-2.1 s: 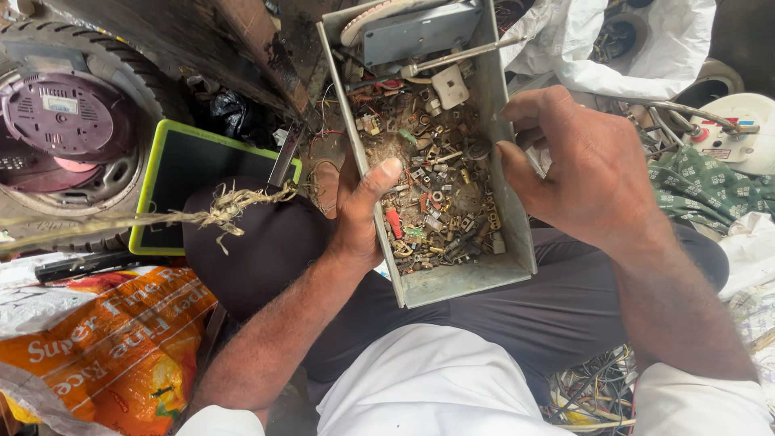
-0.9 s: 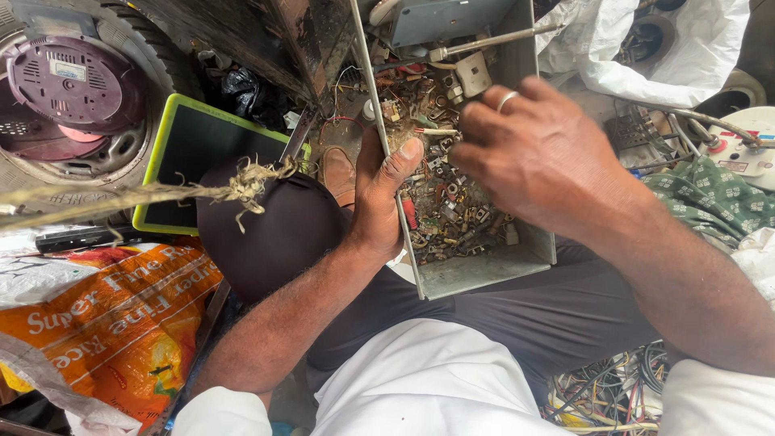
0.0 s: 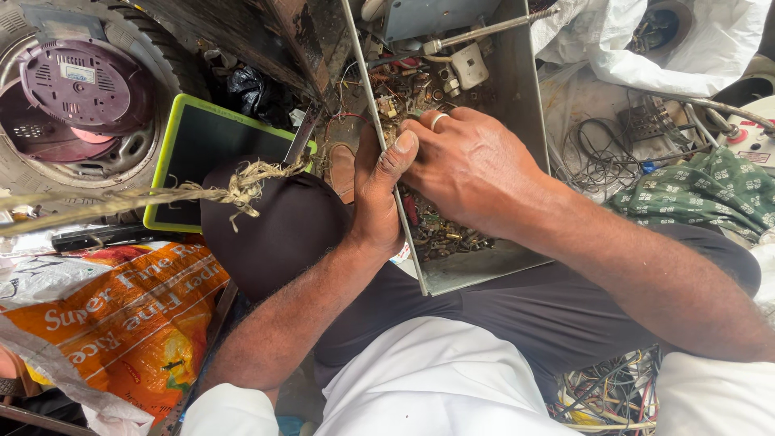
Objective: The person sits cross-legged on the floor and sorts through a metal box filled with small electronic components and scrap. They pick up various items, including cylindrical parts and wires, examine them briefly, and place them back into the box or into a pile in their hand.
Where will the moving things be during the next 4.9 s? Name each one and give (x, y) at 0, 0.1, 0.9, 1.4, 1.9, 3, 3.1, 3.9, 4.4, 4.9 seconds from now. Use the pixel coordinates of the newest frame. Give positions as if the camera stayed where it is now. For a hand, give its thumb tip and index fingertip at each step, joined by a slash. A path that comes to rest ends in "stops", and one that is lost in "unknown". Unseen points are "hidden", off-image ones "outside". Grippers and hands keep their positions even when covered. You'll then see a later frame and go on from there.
gray metal box of scrap: (451, 139) (451, 138) (450, 138) (468, 134) (516, 48) (524, 160) (533, 158) (545, 141) stops
thin metal pin: hidden hidden (473, 153) (580, 108) (730, 120) (747, 149) (751, 156) (710, 141) (682, 107) hidden
left hand: (402, 140)/(407, 118) (400, 143)/(404, 116) (399, 137)/(403, 109) (401, 130)/(406, 106) (420, 28)/(442, 20) (493, 155)/(479, 135) (504, 148)/(493, 129) (511, 134)/(506, 110) (679, 117)/(675, 113) (565, 157)/(564, 163)
right hand: (419, 184)/(422, 172) (418, 188)/(420, 164) (489, 157)/(487, 146) (594, 115)/(596, 110) (766, 116)/outside (774, 141)/outside outside (715, 139)/(737, 136) (706, 94)/(713, 91) outside

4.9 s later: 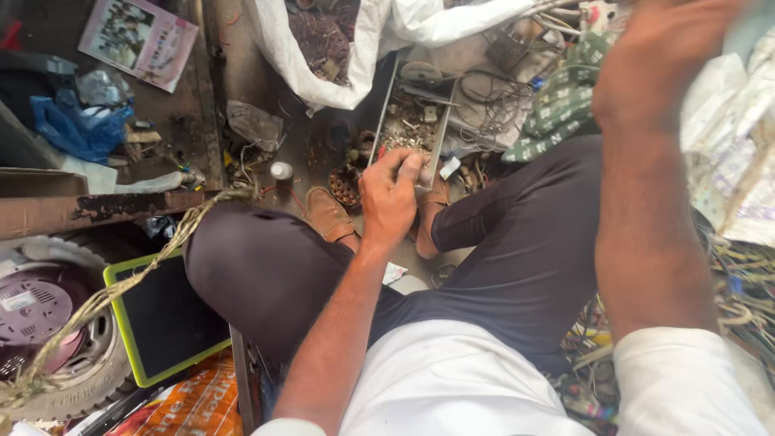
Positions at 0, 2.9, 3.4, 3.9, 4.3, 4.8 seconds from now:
small cylindrical metal part: hidden hidden hidden (405, 140) (427, 115) (419, 110)
right hand: (562, 33)/(536, 12) (423, 174)/(409, 174) (413, 173)/(419, 165) (412, 143)/(407, 137) (436, 117)/(421, 109) (419, 130)/(412, 120)

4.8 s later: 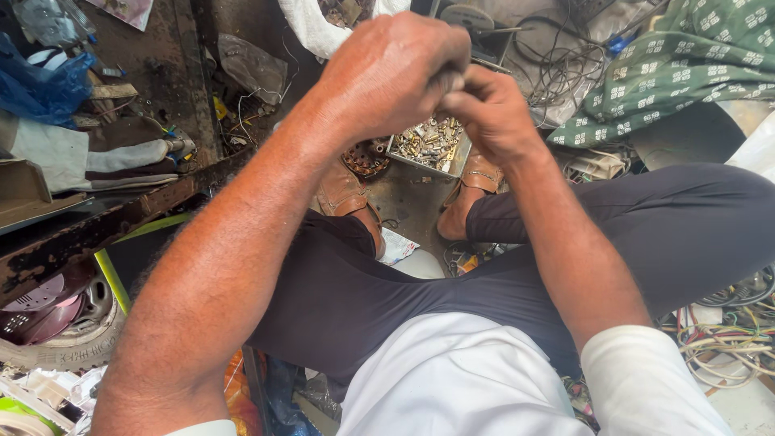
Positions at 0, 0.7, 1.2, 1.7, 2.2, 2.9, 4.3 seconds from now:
left hand: (453, 77)/(448, 69) (449, 71)/(426, 60) (449, 73)/(426, 62) (432, 77)/(421, 64) (418, 83)/(416, 67) (414, 82)/(415, 68) (398, 44)/(392, 69)
right hand: (450, 103)/(441, 88) (425, 145)/(419, 135) (414, 135)/(417, 124) (443, 121)/(444, 104) (412, 118)/(424, 101) (412, 121)/(416, 114) (433, 147)/(416, 145)

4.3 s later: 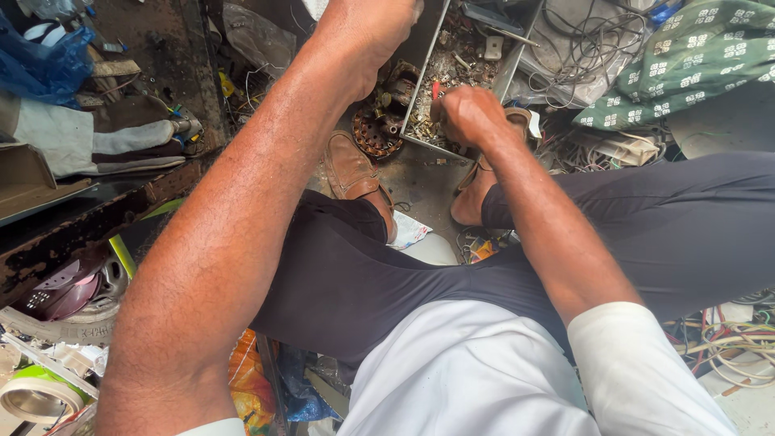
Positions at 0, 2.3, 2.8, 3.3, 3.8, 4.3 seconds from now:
left hand: (420, 2)/(412, 31) outside/(417, 20) outside/(412, 3) outside outside outside
right hand: (452, 120)/(435, 117) (422, 17)/(434, 1) (505, 41)/(493, 38) (481, 101)/(484, 107) (479, 102)/(478, 108) (471, 99)/(471, 97)

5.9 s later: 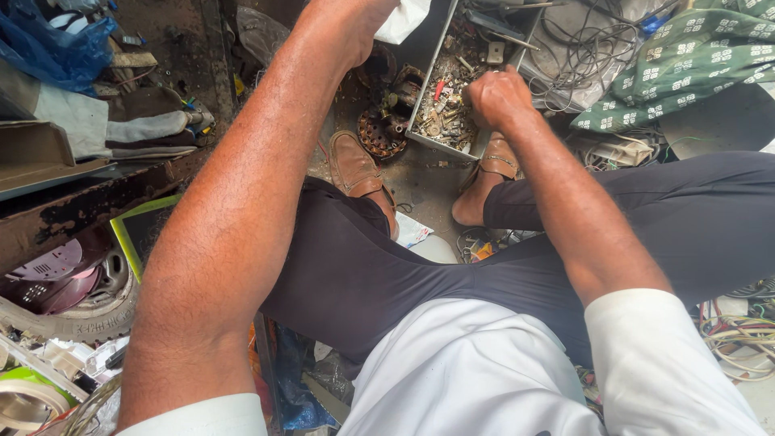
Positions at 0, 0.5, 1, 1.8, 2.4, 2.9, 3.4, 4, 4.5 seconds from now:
small metal connector: hidden hidden hidden hidden hidden hidden hidden (468, 83) (487, 67)
left hand: outside/(394, 4) outside/(390, 8) outside/(390, 14) outside/(392, 16) outside/(393, 18) outside/(395, 3) outside (464, 85)/(484, 48) (483, 73)/(492, 55)
right hand: (481, 107)/(476, 99) (469, 114)/(448, 110) (463, 112)/(454, 109) (436, 122)/(434, 115) (441, 114)/(439, 109) (441, 123)/(432, 113) (438, 126)/(443, 113) (487, 94)/(474, 85) (501, 71)/(476, 59)

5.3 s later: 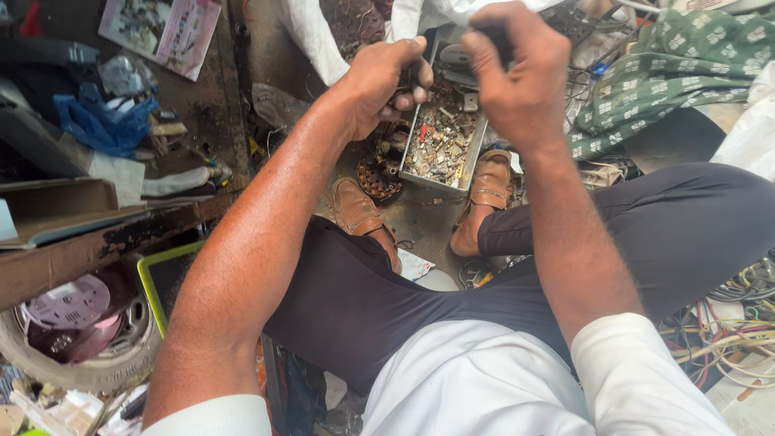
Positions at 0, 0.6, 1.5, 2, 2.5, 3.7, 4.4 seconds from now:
left hand: (417, 38)/(422, 78) (393, 69)/(404, 68) (400, 59)/(403, 92) (400, 46)/(395, 83) (398, 61)/(404, 72) (409, 57)/(399, 77) (407, 56)/(399, 78)
right hand: (465, 45)/(465, 34) (447, 158)/(441, 156) (443, 93)/(449, 95) (454, 132)/(447, 131) (450, 153)/(450, 150) (420, 166)/(418, 151) (472, 129)/(460, 120)

